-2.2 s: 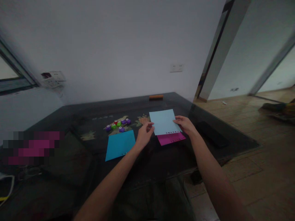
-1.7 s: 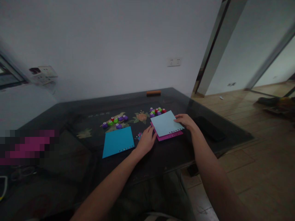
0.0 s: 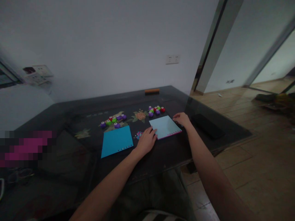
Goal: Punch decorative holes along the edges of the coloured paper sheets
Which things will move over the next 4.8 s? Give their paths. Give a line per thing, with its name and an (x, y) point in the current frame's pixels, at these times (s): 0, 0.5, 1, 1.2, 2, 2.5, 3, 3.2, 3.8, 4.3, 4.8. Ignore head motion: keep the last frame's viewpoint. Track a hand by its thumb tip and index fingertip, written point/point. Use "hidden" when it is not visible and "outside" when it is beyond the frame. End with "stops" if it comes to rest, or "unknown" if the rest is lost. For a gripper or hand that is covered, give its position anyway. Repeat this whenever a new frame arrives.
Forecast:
left hand: (157, 136)/(157, 130) (159, 140)/(160, 134) (158, 139)/(160, 133) (158, 139)/(160, 133) (159, 139)/(159, 130) (159, 139)/(160, 132) (158, 137)/(158, 129) (147, 127)/(149, 122) (110, 130)/(113, 128) (116, 138)/(113, 129) (115, 138)/(113, 130)
right hand: (174, 120)/(174, 118) (172, 119)/(172, 118) (172, 119)/(172, 118) (173, 119)/(172, 118) (173, 120)/(172, 118) (173, 120)/(172, 118) (173, 119)/(172, 118) (173, 117)/(172, 116) (130, 127)/(129, 125) (123, 135)/(124, 126) (123, 135)/(124, 127)

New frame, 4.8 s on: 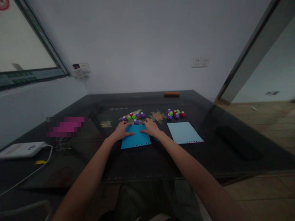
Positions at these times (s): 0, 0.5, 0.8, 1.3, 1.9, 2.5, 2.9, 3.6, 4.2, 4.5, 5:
turquoise paper sheet: (136, 136) (135, 135) (136, 135) (133, 131) (136, 120) (139, 115) (141, 114) (151, 108) (157, 112) (157, 112) (160, 110)
small purple craft punch: (124, 119) (124, 119) (124, 119) (124, 119) (124, 119) (124, 119) (124, 119) (124, 119) (123, 120) (122, 119) (129, 111)
left hand: (134, 133)/(132, 125) (132, 131)/(133, 124) (129, 126)/(130, 121) (127, 120)/(126, 118) (127, 117)/(127, 117) (131, 120)/(131, 121) (129, 118)/(130, 121) (123, 120)/(122, 116) (125, 121)/(124, 119) (124, 120)/(122, 118) (133, 114)/(130, 111)
right hand: (141, 132)/(143, 125) (141, 132)/(141, 123) (141, 132)/(143, 123) (143, 126)/(143, 122) (146, 123)/(148, 126) (147, 120)/(152, 123) (148, 122)/(149, 122) (155, 116)/(157, 118) (159, 121)/(159, 118) (159, 122)/(159, 119) (160, 120)/(161, 116)

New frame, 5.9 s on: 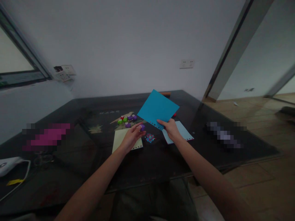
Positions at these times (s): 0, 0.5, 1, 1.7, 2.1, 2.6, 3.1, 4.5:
turquoise paper sheet: (158, 109) (156, 110) (155, 111) (154, 111) (154, 111) (153, 112) (150, 115) (150, 115)
right hand: (157, 121)/(158, 116) (157, 121)/(158, 117) (155, 122)/(156, 119) (155, 123)/(156, 120) (155, 122)/(156, 119) (154, 123)/(155, 120) (152, 125)/(153, 122) (152, 126)/(153, 123)

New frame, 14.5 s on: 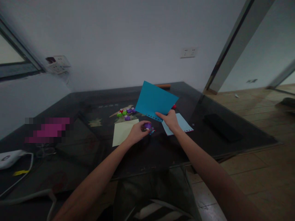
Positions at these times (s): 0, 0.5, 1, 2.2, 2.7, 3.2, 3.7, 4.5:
turquoise paper sheet: (155, 101) (155, 102) (155, 101) (156, 101) (161, 98) (175, 93) (191, 98) (196, 97)
small purple craft punch: (147, 126) (147, 128) (146, 126) (144, 123) (143, 121) (138, 116) (152, 114) (157, 108)
left hand: (149, 130)/(152, 123) (143, 133)/(152, 121) (146, 131)/(149, 122) (143, 121)/(147, 117) (145, 122)/(145, 119) (140, 118)/(140, 116) (153, 117)/(152, 113) (158, 110)/(157, 108)
right hand: (156, 113)/(157, 110) (156, 113)/(157, 110) (156, 113)/(158, 110) (157, 112)/(158, 110) (160, 110)/(161, 107) (175, 106)/(175, 104) (190, 109)/(190, 108) (195, 107)/(194, 106)

